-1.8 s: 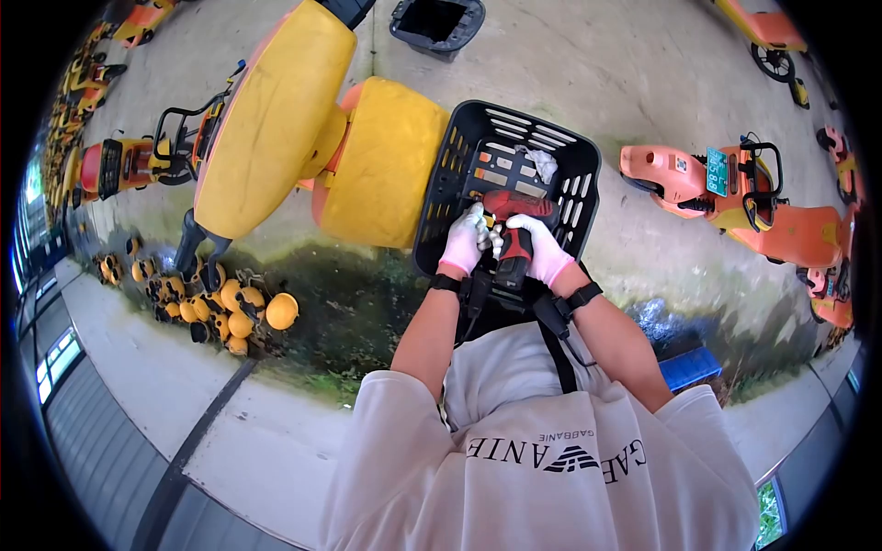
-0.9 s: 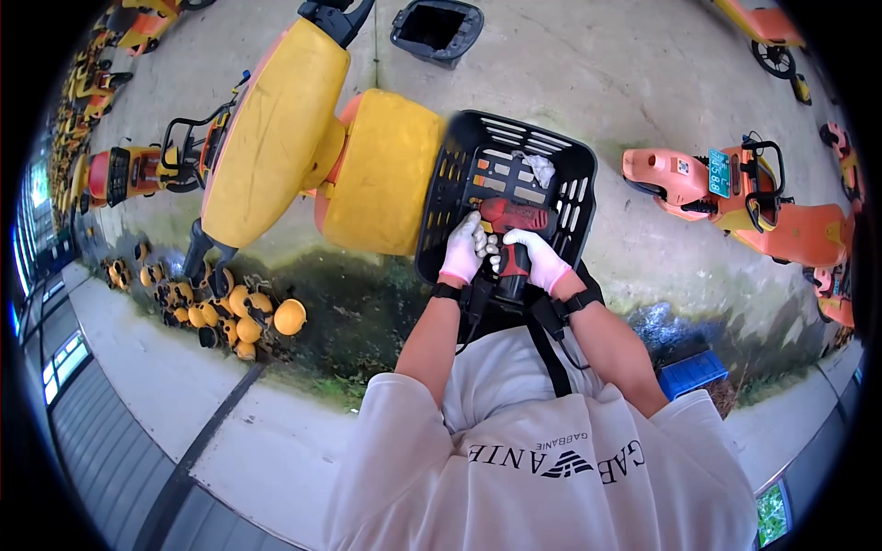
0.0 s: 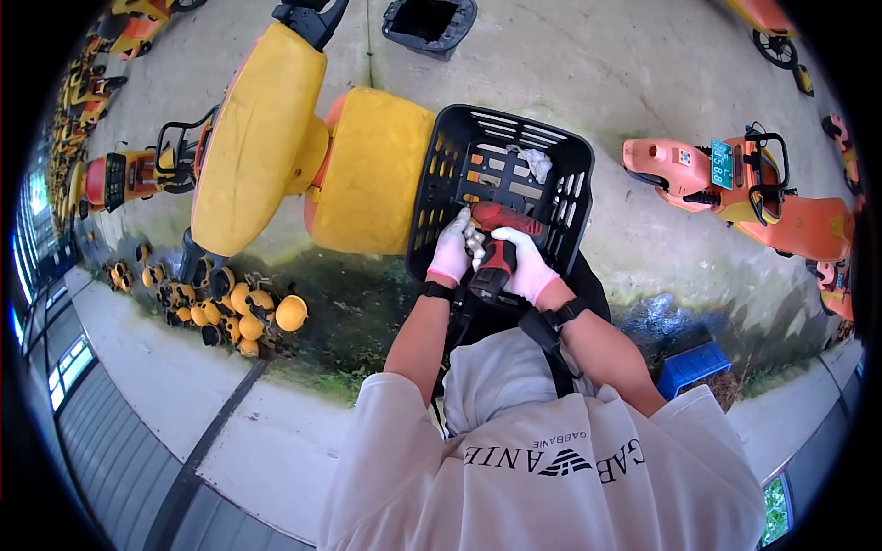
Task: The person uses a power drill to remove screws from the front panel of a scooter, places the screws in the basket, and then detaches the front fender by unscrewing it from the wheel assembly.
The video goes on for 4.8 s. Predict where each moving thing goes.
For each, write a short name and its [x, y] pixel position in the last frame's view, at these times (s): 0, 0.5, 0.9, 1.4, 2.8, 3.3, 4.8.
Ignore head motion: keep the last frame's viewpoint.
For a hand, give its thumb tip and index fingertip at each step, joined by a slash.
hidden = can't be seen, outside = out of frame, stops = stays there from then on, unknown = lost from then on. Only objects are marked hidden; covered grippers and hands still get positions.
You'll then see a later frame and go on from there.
red and black power drill: [499, 240] [507, 229] [512, 224] [514, 222] [509, 232] stops
left hand: [464, 203]/[463, 227] [463, 203]/[462, 224] [464, 201]/[463, 221] [467, 199]/[465, 217] [465, 203]/[467, 225] [465, 202]/[468, 221] [444, 208]/[464, 216]
right hand: [496, 228]/[483, 228] [499, 232]/[496, 224] [498, 231]/[501, 213] [501, 214]/[493, 216] [505, 213]/[490, 221] stops

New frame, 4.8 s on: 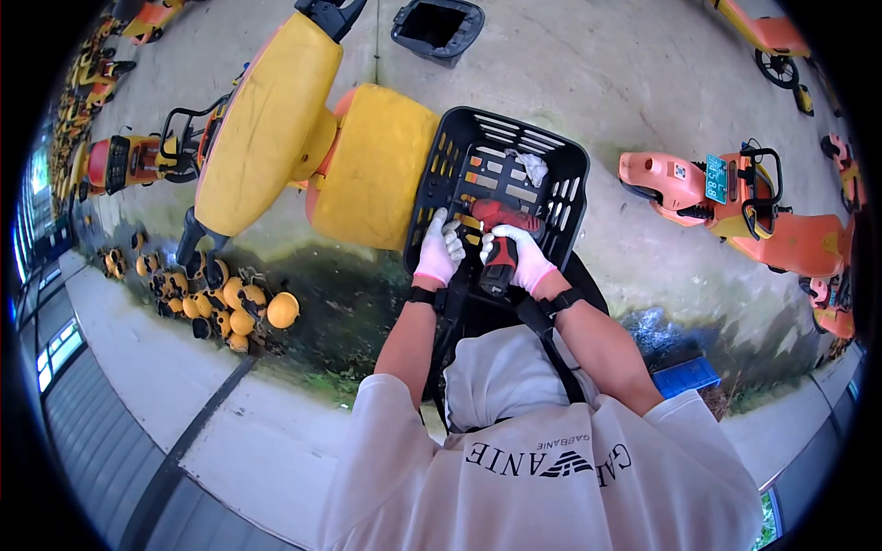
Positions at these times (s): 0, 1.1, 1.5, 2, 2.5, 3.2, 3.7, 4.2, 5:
red and black power drill: [503, 234] [513, 231] [516, 228] [547, 245] [541, 257] [641, 194] [642, 112] [635, 101] [540, 228]
black plastic scooter basket: [500, 196] [498, 205] [491, 205] [481, 221] [475, 225] [528, 187] [606, 123] stops
left hand: [441, 206]/[460, 215] [441, 193]/[463, 205] [442, 186]/[449, 205] [465, 217]/[466, 225] [450, 212]/[451, 225] [558, 133]/[565, 135] [438, 46]/[446, 43] [480, 121]/[478, 118] [491, 212]/[504, 204]
right hand: [496, 226]/[487, 225] [508, 230]/[499, 229] [507, 230]/[498, 228] [538, 250]/[532, 243] [528, 265]/[526, 256] [629, 204]/[625, 193] [631, 116]/[627, 112] [625, 102]/[621, 104] [547, 223]/[535, 207]

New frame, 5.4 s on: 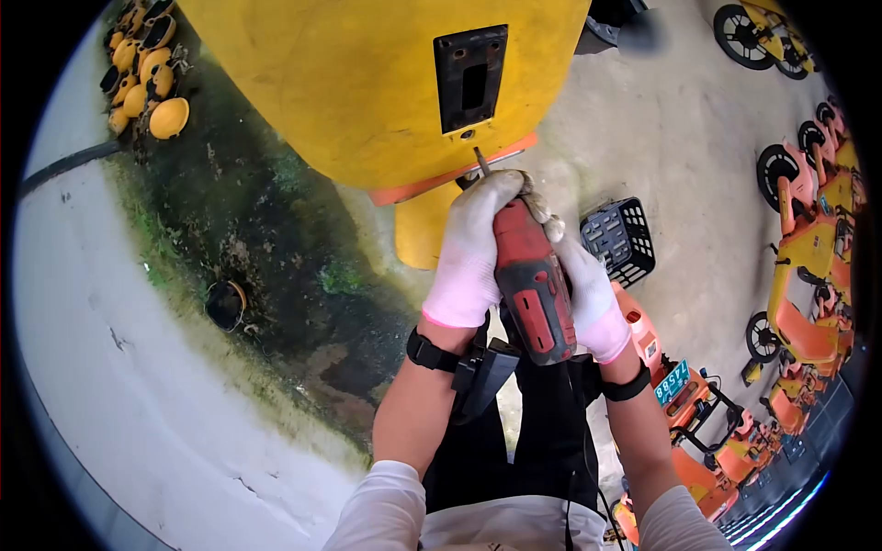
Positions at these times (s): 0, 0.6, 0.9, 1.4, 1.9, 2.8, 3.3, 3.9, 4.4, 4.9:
red and black power drill: [531, 280] [536, 262] [527, 262] [530, 265] [553, 307] [639, 397] [412, 338] [295, 210] [332, 187] [322, 188]
yellow front fender: [426, 229] [426, 229] [426, 229] [426, 229] [426, 229] [426, 229] [426, 229] [417, 220] [435, 214] [459, 212]
left hand: [511, 174]/[525, 187] [505, 156]/[520, 165] [494, 156]/[513, 166] [439, 153]/[506, 138] [473, 156]/[496, 145] [570, 218]/[578, 218] [383, 286]/[411, 286] [392, 220]/[406, 223] [420, 239]/[426, 233] [438, 233]/[454, 237]
right hand: [530, 296]/[543, 238] [535, 267]/[539, 225] [547, 262]/[554, 216] [554, 259]/[557, 231] [576, 302]/[579, 265] [627, 421]/[634, 404] [413, 367]/[418, 335] [300, 211]/[305, 200] [336, 189]/[343, 181] [326, 189]/[334, 181]

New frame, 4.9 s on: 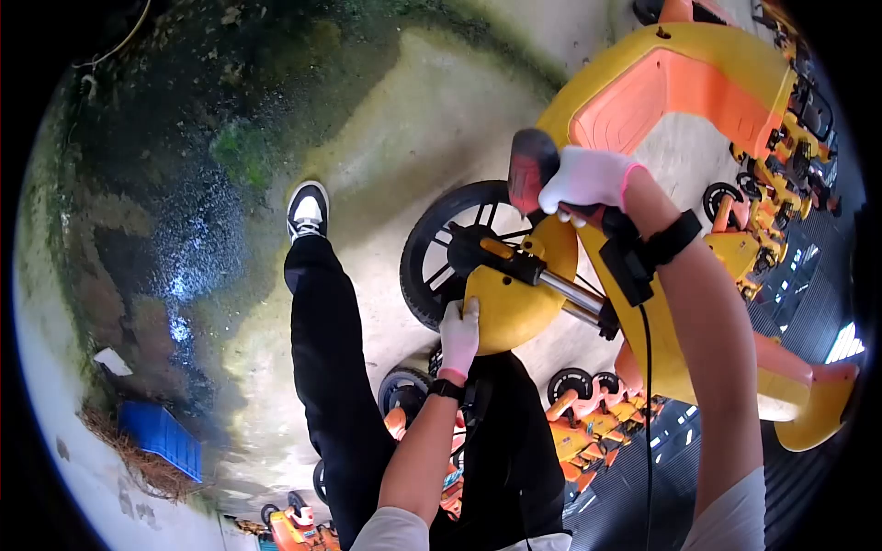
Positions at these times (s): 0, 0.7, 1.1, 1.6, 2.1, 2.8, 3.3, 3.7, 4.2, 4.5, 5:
red and black power drill: [535, 174] [524, 196] [510, 198] [522, 196] [517, 191] [524, 195] [523, 186] [503, 192] [523, 191] [507, 194] [517, 189]
left hand: [474, 293]/[469, 301] [469, 285]/[466, 306] [469, 286]/[466, 306] [472, 299]/[468, 299] [475, 341]/[467, 330] [478, 313]/[474, 321] [476, 318]/[472, 322] [473, 318]/[471, 320] [472, 315]/[470, 321] [471, 316]/[468, 320] [475, 320]/[473, 326]
right hand: [554, 202]/[561, 207] [547, 218]/[552, 223] [544, 217]/[550, 220] [538, 221]/[548, 225] [536, 216]/[544, 218] [543, 222]/[551, 226] [530, 207]/[540, 206] [526, 212]/[532, 212] [541, 216]/[546, 220] stops

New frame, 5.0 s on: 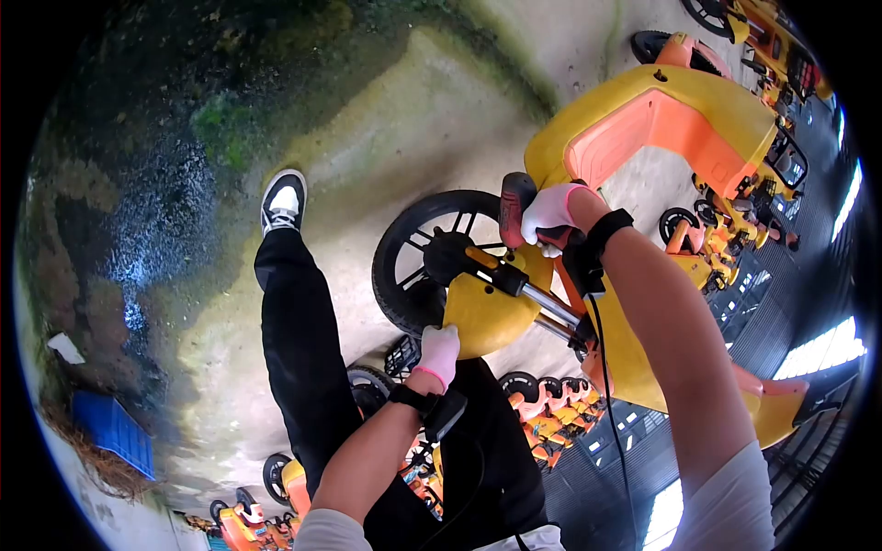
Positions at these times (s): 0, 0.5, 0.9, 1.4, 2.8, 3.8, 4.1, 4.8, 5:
red and black power drill: [520, 211] [517, 212] [506, 215] [514, 221] [507, 256] [492, 254] [498, 246] [506, 260] [509, 262]
left hand: [455, 326]/[451, 331] [446, 322]/[443, 328] [453, 319]/[450, 324] [454, 321]/[446, 322] [457, 314]/[450, 310] [457, 314]/[453, 309] [456, 313]/[453, 308] [457, 313]/[451, 306] [467, 310]/[445, 283]
right hand: [535, 234]/[541, 237] [538, 238]/[544, 240] [537, 234]/[541, 236] [534, 252]/[538, 252] [529, 284]/[536, 279] [519, 281]/[531, 272] [516, 273]/[527, 273] [521, 290]/[529, 291] [521, 293]/[528, 293]

